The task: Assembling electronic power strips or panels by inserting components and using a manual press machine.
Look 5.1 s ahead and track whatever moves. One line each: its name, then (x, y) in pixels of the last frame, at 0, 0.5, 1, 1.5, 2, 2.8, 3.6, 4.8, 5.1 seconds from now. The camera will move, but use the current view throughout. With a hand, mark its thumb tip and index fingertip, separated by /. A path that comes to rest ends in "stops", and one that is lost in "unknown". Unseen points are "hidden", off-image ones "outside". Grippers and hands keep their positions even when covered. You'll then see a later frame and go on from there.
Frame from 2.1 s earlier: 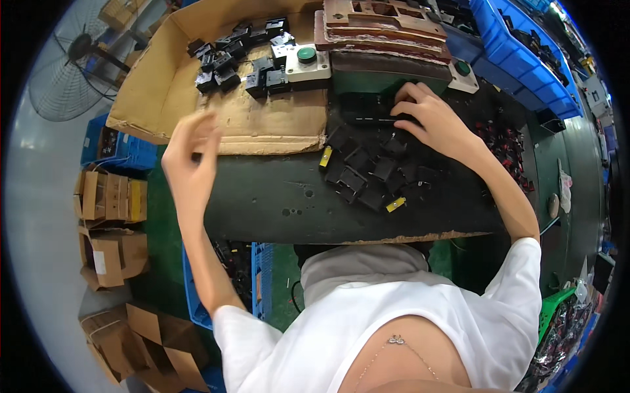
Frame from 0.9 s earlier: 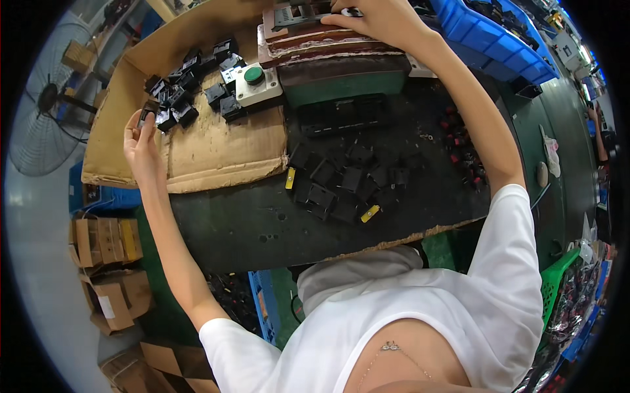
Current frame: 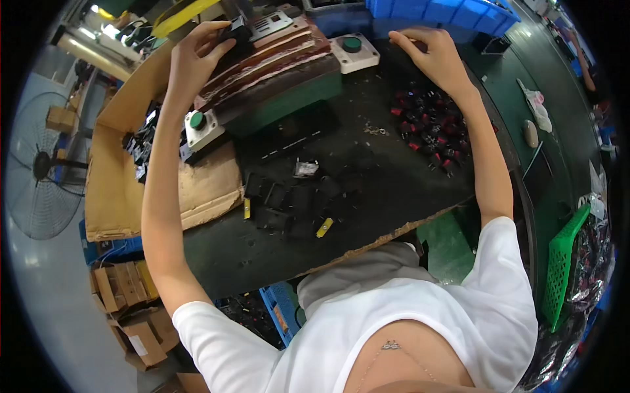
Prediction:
narrow black socket: hidden hidden hidden (362, 162) (365, 163) (207, 48) (201, 50) (218, 44) (213, 48)
red and black rocker switch: hidden hidden (417, 67) (403, 80) (373, 63) (354, 64) (351, 69) (353, 71) (348, 71)
left hand: (229, 41)/(226, 23) (229, 38)/(227, 21) (224, 41)/(223, 23) (263, 50)/(262, 31) (351, 163)/(379, 152) (200, 52)/(195, 40) (195, 54)/(195, 35) (210, 51)/(207, 50) (206, 57)/(206, 49)
right hand: (396, 38)/(397, 34) (401, 31)/(409, 34) (408, 74)/(404, 69) (395, 87)/(393, 82) (371, 69)/(358, 61) (359, 67)/(341, 58) (356, 72)/(339, 63) stops

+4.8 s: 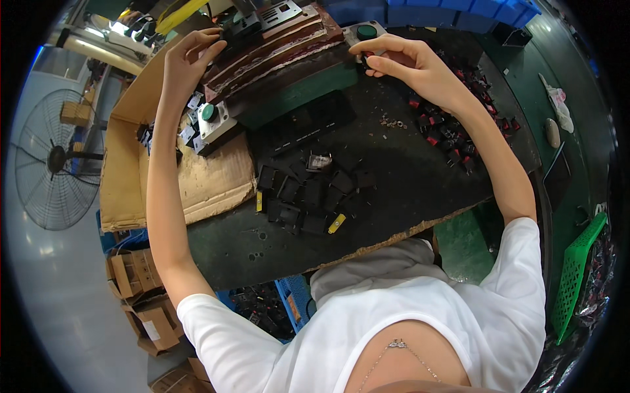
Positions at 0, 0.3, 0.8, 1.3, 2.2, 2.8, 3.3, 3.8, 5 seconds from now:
black slotted faceplate: (259, 26) (259, 26) (259, 26) (259, 26) (259, 26) (259, 26) (259, 26) (259, 26) (277, 119)
large black universal socket: (248, 26) (248, 26) (248, 26) (248, 26) (248, 26) (248, 26) (248, 26) (248, 26) (281, 107)
narrow black socket: (226, 35) (220, 40) (226, 41) (226, 41) (226, 41) (226, 41) (226, 41) (226, 41) (253, 128)
red and black rocker switch: (366, 60) (360, 60) (357, 58) (289, 1) (285, 6) (285, 6) (285, 6) (285, 6) (330, 86)
left hand: (218, 43)/(215, 43) (214, 50)/(213, 41) (216, 123)/(203, 109) (233, 131)/(206, 111) (233, 131)/(207, 109) (234, 130)/(205, 111) (232, 129)/(205, 109) (204, 126)/(176, 107) (257, 149)/(248, 143)
right hand: (371, 63)/(351, 52) (367, 63)/(352, 49) (373, 54)/(348, 46) (295, 1)/outside outside (376, 39)/(378, 37) (378, 38)/(373, 31) (349, 19)/(354, 14) (328, 104)/(317, 68)

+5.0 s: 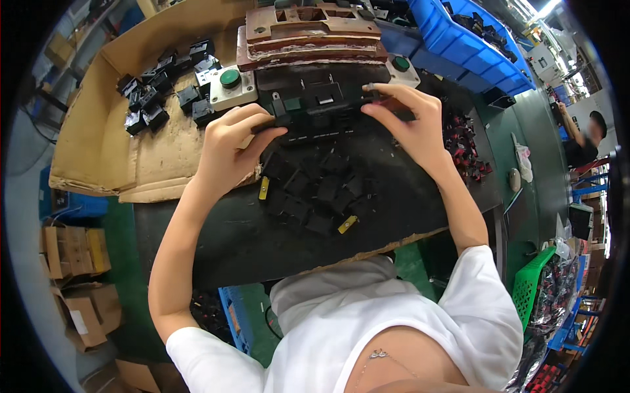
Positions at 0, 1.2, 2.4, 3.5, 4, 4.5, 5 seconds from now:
black slotted faceplate: (323, 106) (332, 124) (327, 117) (145, 337) hidden hidden hidden
large black universal socket: (323, 97) (323, 120) (316, 112) hidden hidden hidden hidden
red and black rocker switch: (372, 96) (380, 121) (369, 121) hidden hidden hidden hidden
black slotted faceplate: hidden hidden hidden (314, 120) (303, 107) (293, 15) (317, 17)
large black universal socket: hidden hidden hidden (118, 135) (143, 110) (155, 100) (121, 102)
left hand: (278, 131)/(272, 121) (273, 127)/(284, 144) (294, 130)/(310, 138) (95, 306)/(96, 280) (166, 107)/(142, 96) (163, 103)/(153, 87) (103, 103)/(112, 99)
right hand: (365, 112)/(371, 77) (373, 104)/(381, 129) (371, 101)/(381, 139) (348, 134)/(340, 121) (337, 108)/(329, 98) (316, 23)/(307, 16) (385, 36)/(379, 30)

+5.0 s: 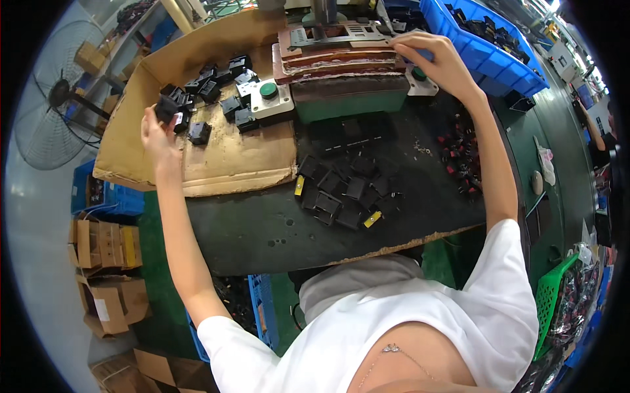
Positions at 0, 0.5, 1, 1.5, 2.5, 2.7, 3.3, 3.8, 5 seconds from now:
large black universal socket: (165, 108) (171, 111) (264, 48) (326, 34) (333, 31) stops
narrow black socket: (362, 163) (362, 163) (362, 163) (362, 163) (362, 163) (362, 163) (357, 167) (313, 59) (299, 27)
red and black rocker switch: hidden hidden hidden (452, 83) (443, 74) (430, 75) (430, 77) (428, 78) (424, 79)
left hand: (149, 108)/(157, 105) (179, 105)/(177, 99) (268, 60)/(260, 36) (322, 34)/(324, 14) (352, 64)/(357, 46) (359, 165)/(367, 149) (352, 176)/(359, 163) (313, 59)/(314, 41) (295, 30)/(284, 25)
right hand: (402, 48)/(397, 43) (457, 88)/(465, 97) (459, 94)/(459, 88) (445, 84)/(447, 78) (450, 72)/(432, 61) (438, 72)/(424, 66) (437, 73)/(422, 67) (438, 77)/(421, 69) (436, 78)/(418, 70)

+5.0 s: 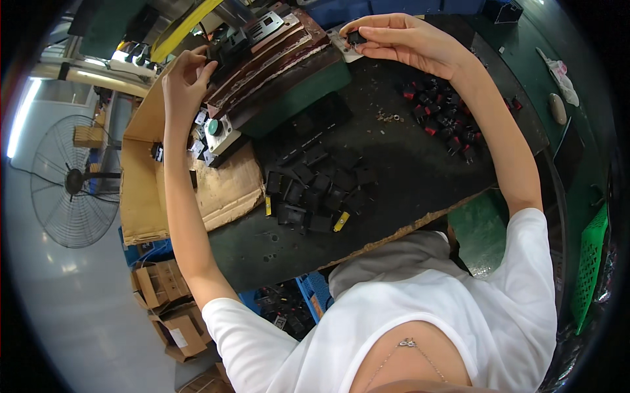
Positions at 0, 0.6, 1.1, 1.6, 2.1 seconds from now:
red and black rocker switch: (355, 37) (352, 40) (345, 44) (300, 36) (271, 10)
left hand: (212, 60)/(201, 61) (213, 64)/(204, 58) (219, 129)/(210, 118) (218, 137)/(211, 130) (223, 136)/(214, 129)
right hand: (364, 31)/(347, 29) (361, 32)/(343, 32) (355, 40)/(339, 37) (305, 41)/(292, 25) (276, 14)/(270, 8)

